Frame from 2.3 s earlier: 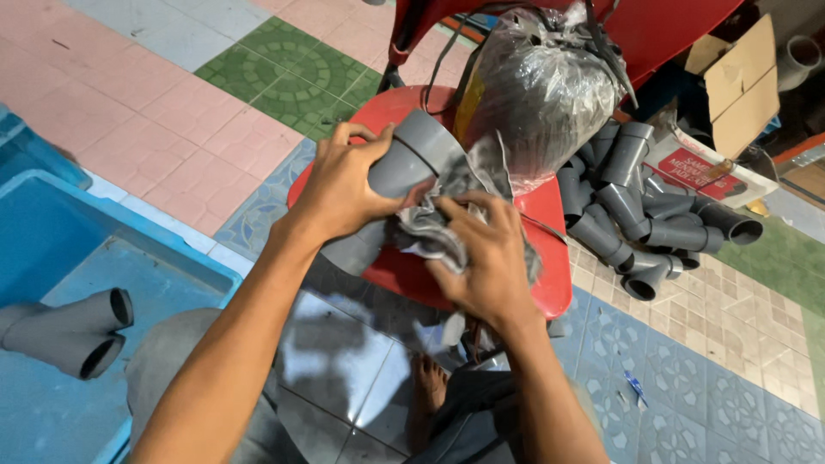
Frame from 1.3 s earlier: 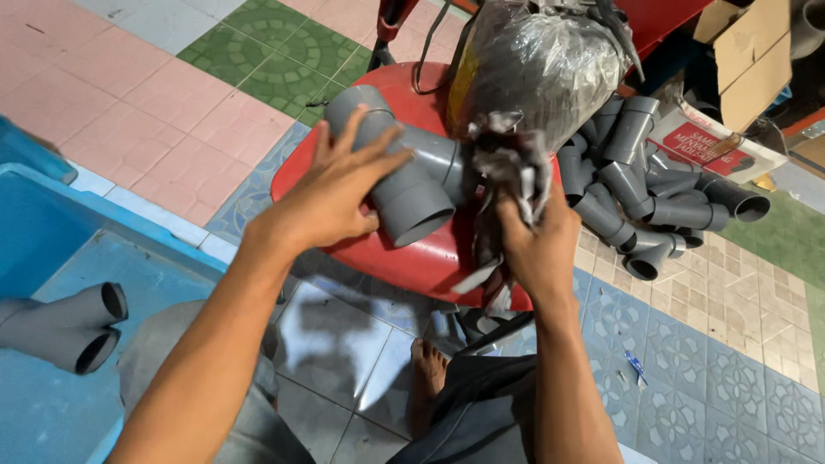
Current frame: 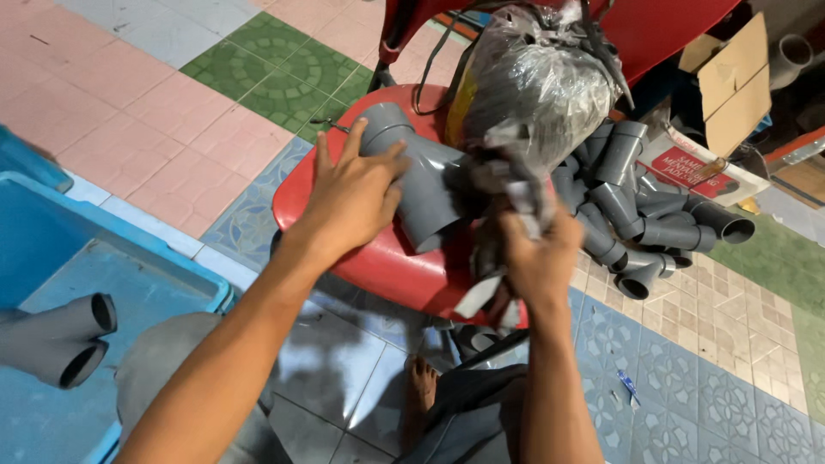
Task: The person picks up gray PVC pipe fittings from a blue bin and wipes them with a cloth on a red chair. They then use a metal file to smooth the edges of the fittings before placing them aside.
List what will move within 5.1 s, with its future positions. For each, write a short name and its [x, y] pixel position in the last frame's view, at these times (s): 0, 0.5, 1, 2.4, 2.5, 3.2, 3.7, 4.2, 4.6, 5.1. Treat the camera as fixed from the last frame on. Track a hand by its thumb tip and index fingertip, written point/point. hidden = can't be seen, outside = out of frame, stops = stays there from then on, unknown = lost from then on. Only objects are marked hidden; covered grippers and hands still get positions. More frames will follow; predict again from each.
gray PVC Y-shaped pipe fitting: [419, 178] [442, 173] [443, 166] [417, 218] [405, 213] [392, 221] [395, 223] [399, 219] [396, 213] [412, 193]
gray leopard-print cloth: [505, 213] [547, 216] [530, 214] [494, 189] [506, 181] [489, 209] [495, 198] [501, 262] [500, 235] [496, 241]
left hand: [396, 191]/[408, 169] [464, 218]/[416, 159] [481, 199]/[448, 180] [398, 227]/[397, 185] [373, 211]/[380, 170] [408, 204]/[400, 165] [393, 194]/[402, 170] [388, 194]/[406, 169] [349, 196]/[406, 163] [401, 236]/[412, 162]
right hand: [500, 214]/[503, 210] [561, 201]/[564, 214] [522, 200]/[532, 211] [493, 203]/[492, 174] [512, 197]/[511, 182] [446, 246]/[442, 210] [436, 201]/[441, 153] [453, 214]/[457, 177] [449, 182]/[444, 161] [470, 213]/[475, 183]

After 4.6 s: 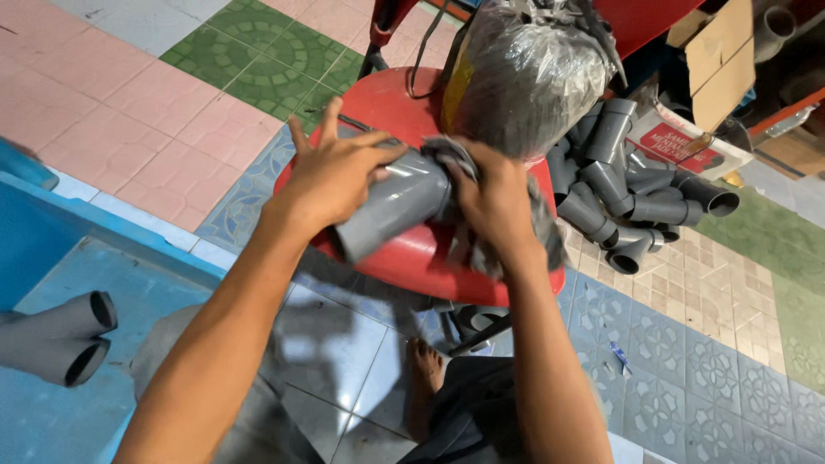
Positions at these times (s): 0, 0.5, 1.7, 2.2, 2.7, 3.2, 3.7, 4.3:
gray PVC Y-shaped pipe fitting: [397, 196] [412, 175] [390, 200] [400, 185] [402, 174] [407, 166] stops
gray leopard-print cloth: [500, 213] [501, 217] [450, 155] [481, 219] [514, 218] [512, 212] [481, 234] [481, 234]
long thin dark gray strip: [361, 126] [361, 126] [361, 126] [361, 126] [361, 126] [468, 179] [539, 215] [538, 196]
left hand: [350, 181]/[404, 146] [403, 218]/[411, 144] [401, 230]/[396, 173] [409, 232]/[390, 159] [366, 209]/[380, 157] [396, 210]/[379, 145] [384, 222]/[387, 152] [398, 218]/[384, 156]
right hand: [451, 162]/[444, 142] [472, 192]/[475, 163] [404, 171]/[400, 148] [452, 206]/[455, 195] [473, 251]/[476, 216] [461, 251]/[440, 241] [540, 217]/[526, 207] [537, 186]/[529, 191]

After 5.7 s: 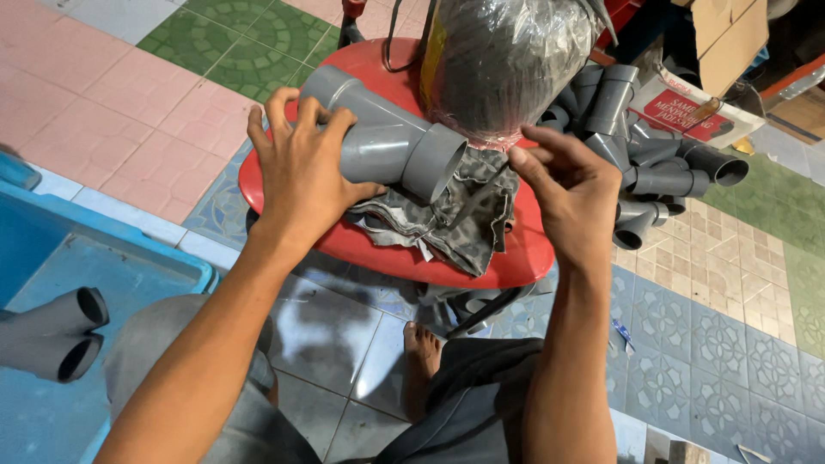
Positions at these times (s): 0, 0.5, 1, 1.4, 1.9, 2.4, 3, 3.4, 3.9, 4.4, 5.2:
gray PVC Y-shaped pipe fitting: [384, 139] [381, 139] [385, 138] [386, 138] [407, 135] [408, 136] [394, 136] [394, 136] [394, 136] [416, 138] [415, 138]
long thin dark gray strip: [505, 165] [519, 167] [486, 159] [478, 202] [491, 159] [486, 185] [511, 185] [547, 185] [557, 167] [563, 160] [509, 174]
left hand: [383, 195]/[347, 130] [381, 194]/[347, 130] [385, 194]/[347, 128] [381, 200]/[352, 133] [389, 191]/[372, 128] [393, 194]/[374, 126] [484, 191]/[503, 156] [504, 179]/[495, 192] [523, 158]/[526, 154] [408, 197]/[392, 112] [406, 194]/[397, 108]
right hand: [513, 154]/[523, 131] [562, 143]/[552, 144] [506, 155]/[503, 155] [491, 175]/[500, 185] [504, 163]/[517, 163] [496, 193]/[501, 194] [505, 186]/[516, 178] [554, 194]/[552, 214] [568, 183]/[563, 185] [578, 184]/[563, 174] [507, 184]/[503, 203]

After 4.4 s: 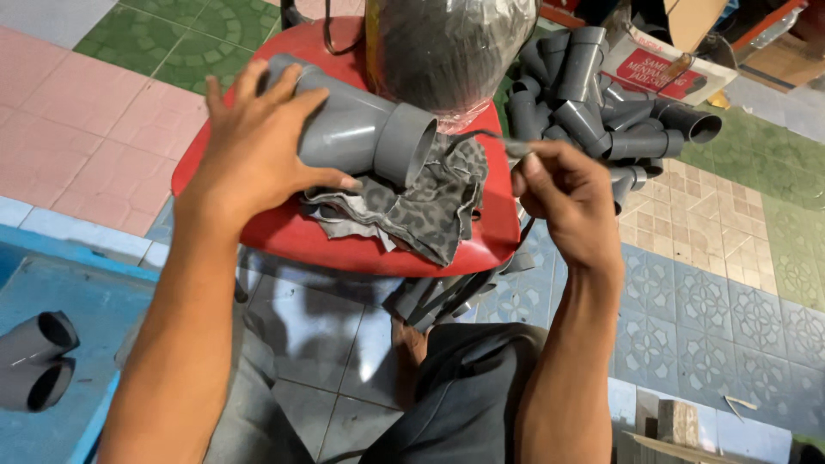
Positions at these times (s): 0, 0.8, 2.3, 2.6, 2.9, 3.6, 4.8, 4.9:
gray PVC Y-shaped pipe fitting: [351, 126] [353, 126] [371, 137] [349, 130] [351, 133] [330, 137] stops
long thin dark gray strip: [496, 139] [445, 159] [474, 159] [453, 173] [440, 163] [477, 175] [492, 182] [484, 177]
left hand: [353, 191]/[325, 100] [353, 187]/[332, 95] [417, 130]/[386, 67] [339, 186]/[284, 127] [330, 189]/[296, 135] [445, 191]/[464, 191] [460, 189]/[460, 138] [429, 170]/[411, 98]
right hand: [525, 162]/[511, 152] [454, 168]/[454, 188] [499, 168]/[504, 181] [480, 177]/[489, 195] [450, 163]/[452, 178] [476, 185]/[472, 178] [505, 188]/[502, 188] [497, 179]/[494, 187]

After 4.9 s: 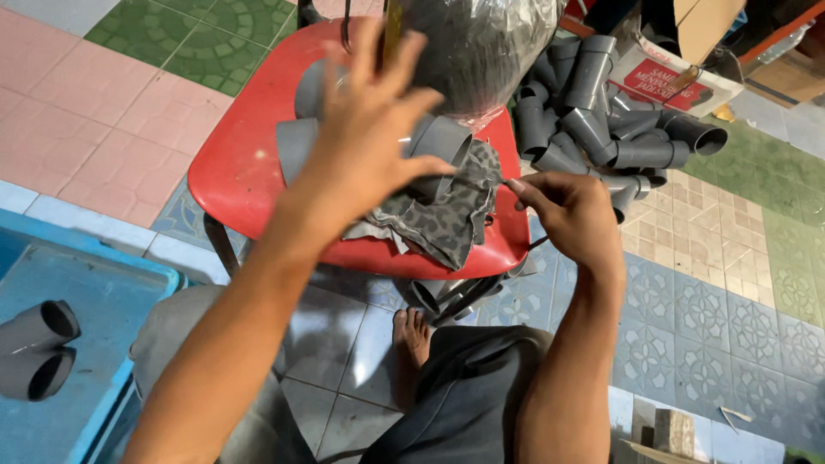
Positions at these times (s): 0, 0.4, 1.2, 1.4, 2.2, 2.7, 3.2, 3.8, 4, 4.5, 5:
gray PVC Y-shaped pipe fitting: [361, 139] [379, 141] [382, 138] [402, 159] [406, 167] [406, 167] [435, 174] [535, 190] [560, 194] [504, 281] [504, 281]
long thin dark gray strip: [500, 182] [476, 174] [474, 180] [491, 192] [297, 137] [308, 146] [335, 153] [397, 161] [411, 158] [417, 159] [407, 109]
left hand: [448, 172]/[434, 101] [348, 188]/[314, 128] [344, 208]/[328, 123] [379, 224]/[362, 149] [282, 149]/[290, 121] [306, 142]/[301, 145] [308, 141]/[301, 146] [306, 143]/[307, 142] [308, 143]/[308, 140] [309, 144]/[309, 143] [322, 138]/[316, 140]
right hand: [513, 184]/[509, 192] [488, 175]/[491, 200] [473, 185]/[486, 175] [480, 191]/[498, 185] [478, 191]/[485, 175] [524, 157]/[532, 144] [478, 227]/[464, 138] [563, 254]/[569, 181] [574, 256]/[576, 193] [501, 180]/[500, 148] [479, 104]/[481, 108]

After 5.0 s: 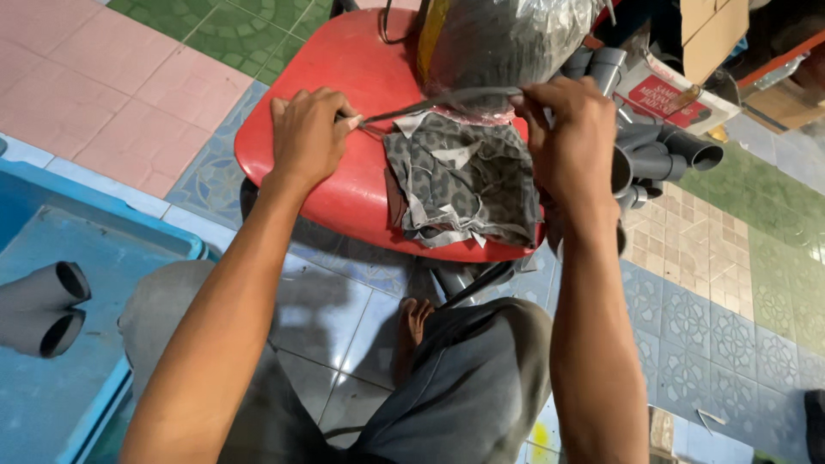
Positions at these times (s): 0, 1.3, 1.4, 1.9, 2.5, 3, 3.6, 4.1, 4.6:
long thin dark gray strip: [445, 99] [347, 63] [355, 56] [372, 120] [388, 133] [366, 157] [356, 149] [505, 162] [572, 136]
left hand: [358, 121]/[352, 123] [268, 51]/[271, 36] [276, 55]/[288, 43] [268, 79]/[280, 61] [282, 95]/[286, 89] [243, 123]/[245, 110] [444, 165]/[451, 168] [476, 168]/[482, 175] [474, 170]/[455, 183]
right hand: [516, 98]/[517, 103] [407, 78]/[424, 108] [406, 58]/[400, 71] [456, 166]/[488, 188] [486, 160]/[483, 178] [470, 190]/[469, 192] [486, 190]/[475, 183] [557, 166]/[555, 161] [685, 112]/[666, 110]

